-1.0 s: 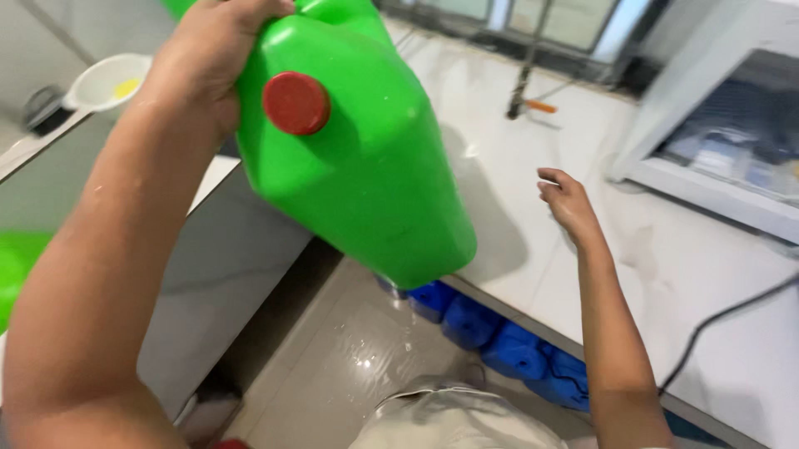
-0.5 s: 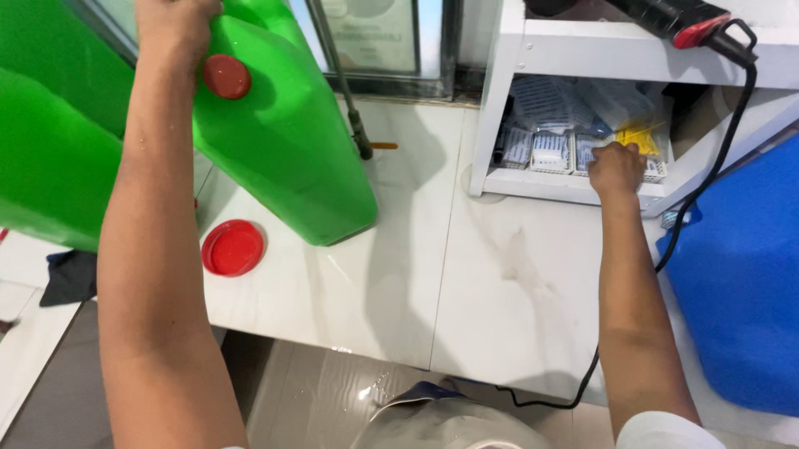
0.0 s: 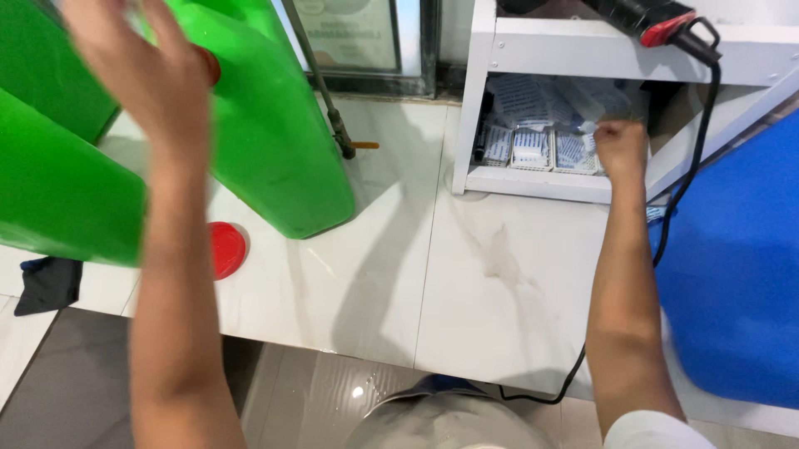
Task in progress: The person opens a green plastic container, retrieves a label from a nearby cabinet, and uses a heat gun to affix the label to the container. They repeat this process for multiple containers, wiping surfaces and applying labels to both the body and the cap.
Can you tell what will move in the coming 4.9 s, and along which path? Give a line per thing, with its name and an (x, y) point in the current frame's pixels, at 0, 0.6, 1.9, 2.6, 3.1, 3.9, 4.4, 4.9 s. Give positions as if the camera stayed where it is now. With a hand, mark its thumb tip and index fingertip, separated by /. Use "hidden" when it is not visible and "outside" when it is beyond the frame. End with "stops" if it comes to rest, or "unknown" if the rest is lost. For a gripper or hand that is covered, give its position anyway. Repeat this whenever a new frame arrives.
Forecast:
white printed shrink-seal label: hidden (431, 132) hidden (199, 51) (184, 54) (180, 60) stops
red and black heat gun: (630, 15) (630, 15) (594, 39) (408, 87) (365, 109) (309, 125) outside hidden
large red screw lid: (225, 249) (225, 249) (225, 249) (225, 249) (225, 249) (225, 249) (225, 249) (195, 253)
left hand: outside (427, 130)/(425, 136) (211, 54)/(201, 51) (226, 77)/(182, 23) (217, 73)/(137, 13) (189, 136)/(118, 86) (195, 186)/(177, 149) (237, 264)/(185, 232)
right hand: (594, 122)/(589, 118) (442, 130)/(444, 125) (554, 0)/outside (448, 125)/(424, 124) (425, 134)/(406, 139) (414, 129)/(389, 116) (536, 32)/outside unknown

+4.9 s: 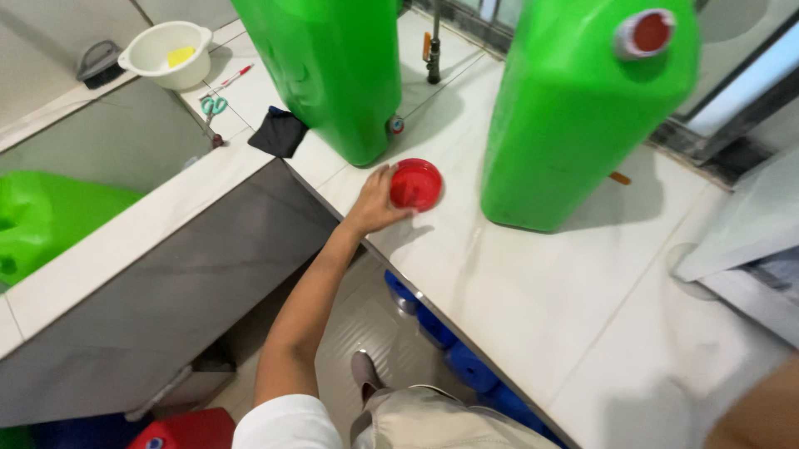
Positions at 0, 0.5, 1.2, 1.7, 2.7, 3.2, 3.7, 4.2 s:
large red screw lid: (415, 186) (410, 181) (197, 83) outside outside outside outside outside
orange valve lever: (427, 46) (427, 46) hidden hidden hidden hidden (425, 53) (386, 30)
left hand: (421, 211)/(399, 159) (415, 213)/(391, 154) (137, 82)/(191, 57) outside outside outside outside outside

